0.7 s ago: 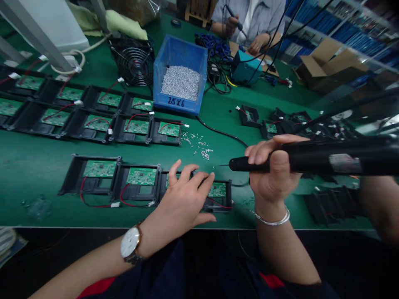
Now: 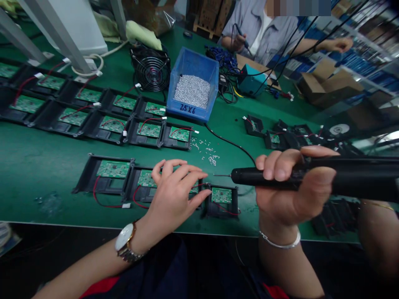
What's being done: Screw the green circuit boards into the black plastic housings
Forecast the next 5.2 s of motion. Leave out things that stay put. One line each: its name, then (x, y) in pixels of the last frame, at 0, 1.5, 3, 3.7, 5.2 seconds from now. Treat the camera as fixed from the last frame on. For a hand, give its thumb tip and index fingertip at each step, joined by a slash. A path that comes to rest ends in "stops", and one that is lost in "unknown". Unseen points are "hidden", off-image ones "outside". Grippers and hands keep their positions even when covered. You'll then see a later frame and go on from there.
black electric screwdriver: (330, 177) (277, 194) (294, 187) (294, 137) (296, 168)
left hand: (207, 187)/(206, 178) (180, 192)/(185, 185) (186, 188)/(190, 186) (195, 198)/(193, 176) (185, 177)/(186, 179)
right hand: (322, 171)/(307, 155) (251, 196)/(251, 172) (293, 204)/(273, 168) (269, 131)/(270, 126) unknown

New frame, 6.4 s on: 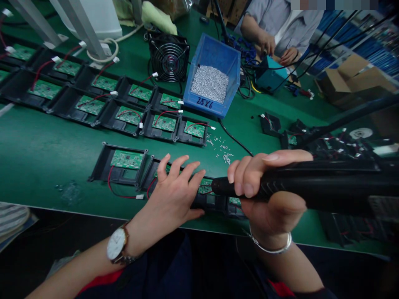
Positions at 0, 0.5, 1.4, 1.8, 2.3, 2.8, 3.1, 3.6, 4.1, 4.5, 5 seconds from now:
black electric screwdriver: (334, 186) (311, 204) (311, 196) (317, 191) (321, 186) (319, 183) (340, 188) (323, 185) (348, 189) (363, 195) (368, 195)
left hand: (201, 207)/(204, 175) (199, 201)/(204, 179) (199, 202)/(204, 178) (201, 203)/(205, 175) (205, 211)/(205, 173) (205, 209)/(204, 172) (207, 203)/(205, 174) (203, 197)/(200, 182) (206, 192)/(201, 181) (203, 182)/(202, 187) (205, 186)/(205, 189)
right hand: (294, 214)/(275, 164) (247, 226)/(249, 177) (266, 216)/(261, 168) (274, 206)/(268, 164) (289, 194)/(279, 161) (279, 186)/(273, 159) (330, 197)/(302, 161) (287, 190)/(278, 161) (361, 198)/(312, 161) unknown

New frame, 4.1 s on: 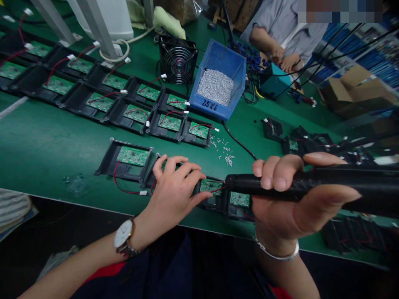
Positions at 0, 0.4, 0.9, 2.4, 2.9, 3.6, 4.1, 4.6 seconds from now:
black electric screwdriver: (346, 188) (359, 193) (364, 194) (302, 211) (323, 179) (305, 140) (310, 140) (395, 154)
left hand: (208, 191)/(204, 180) (205, 181)/(205, 186) (207, 185)/(208, 188) (205, 203)/(210, 178) (206, 205)/(210, 177) (215, 212)/(212, 174) (219, 192)/(215, 172) (217, 178)/(213, 164)
right hand: (357, 195)/(314, 162) outside/(357, 172) outside/(367, 169) (248, 226)/(248, 186) (278, 189)/(280, 156) (268, 142)/(276, 127) (275, 143)/(280, 125) outside/(370, 125)

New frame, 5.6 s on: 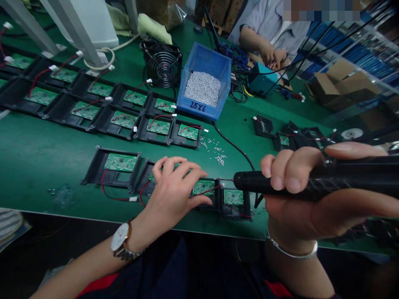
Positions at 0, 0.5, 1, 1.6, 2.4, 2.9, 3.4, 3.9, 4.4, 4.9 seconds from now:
black electric screwdriver: (352, 179) (327, 180) (312, 196) (334, 130) (376, 143) (391, 177) (384, 182) (374, 179) (358, 180) (352, 179)
black housing with green circuit board: (202, 194) (202, 194) (202, 194) (224, 199) (241, 200) stops
black housing with green circuit board: (153, 183) (153, 183) (153, 183) (153, 183) (184, 186) (195, 193) stops
black housing with green circuit board: (235, 203) (235, 203) (235, 203) (257, 205) (273, 206) stops
left hand: (209, 197)/(205, 175) (200, 196)/(207, 199) (203, 199)/(208, 198) (225, 221)/(232, 194) (198, 210)/(205, 177) (210, 177)/(211, 177) (208, 177)/(213, 179) (194, 194)/(200, 184) (193, 192)/(199, 185) (191, 192)/(196, 186)

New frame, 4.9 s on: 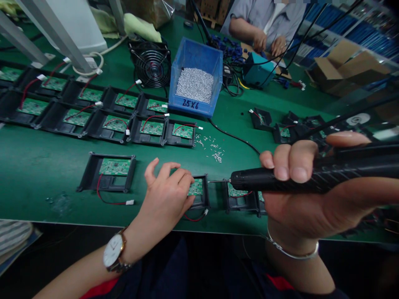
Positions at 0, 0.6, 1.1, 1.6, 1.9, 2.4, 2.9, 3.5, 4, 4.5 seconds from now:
black electric screwdriver: (346, 172) (318, 187) (287, 190) (287, 191) (286, 193) (288, 198) (289, 205) (314, 192) (301, 190) (284, 188)
left hand: (188, 192)/(193, 185) (189, 190)/(193, 185) (189, 191)/(192, 186) (190, 190)/(192, 184) (190, 192)/(192, 184) (189, 190)/(192, 183) (190, 193)/(192, 185) (198, 190)/(201, 194) (197, 195)/(196, 182) (190, 190)/(191, 184)

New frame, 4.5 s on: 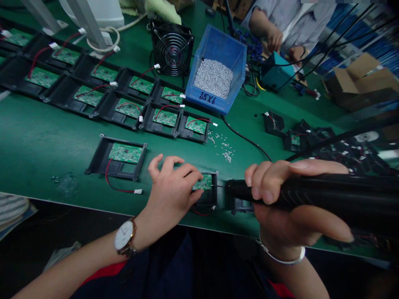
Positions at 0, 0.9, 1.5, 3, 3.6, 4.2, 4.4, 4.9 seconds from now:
black electric screwdriver: (346, 199) (359, 151) (358, 139) (296, 202) (361, 135) (300, 118) (357, 122) (394, 162)
left hand: (198, 186)/(201, 180) (200, 189)/(206, 178) (211, 177)/(206, 162) (200, 188)/(206, 176) (203, 192)/(205, 172) (211, 189)/(204, 167) (209, 177)/(206, 159) (205, 170)/(205, 172)
right hand: (340, 237)/(302, 171) (328, 158)/(333, 128) (384, 152)/(337, 112) (248, 228)/(247, 176) (398, 124)/(357, 108) (265, 124)/(269, 106) (356, 128)/(318, 100) unknown

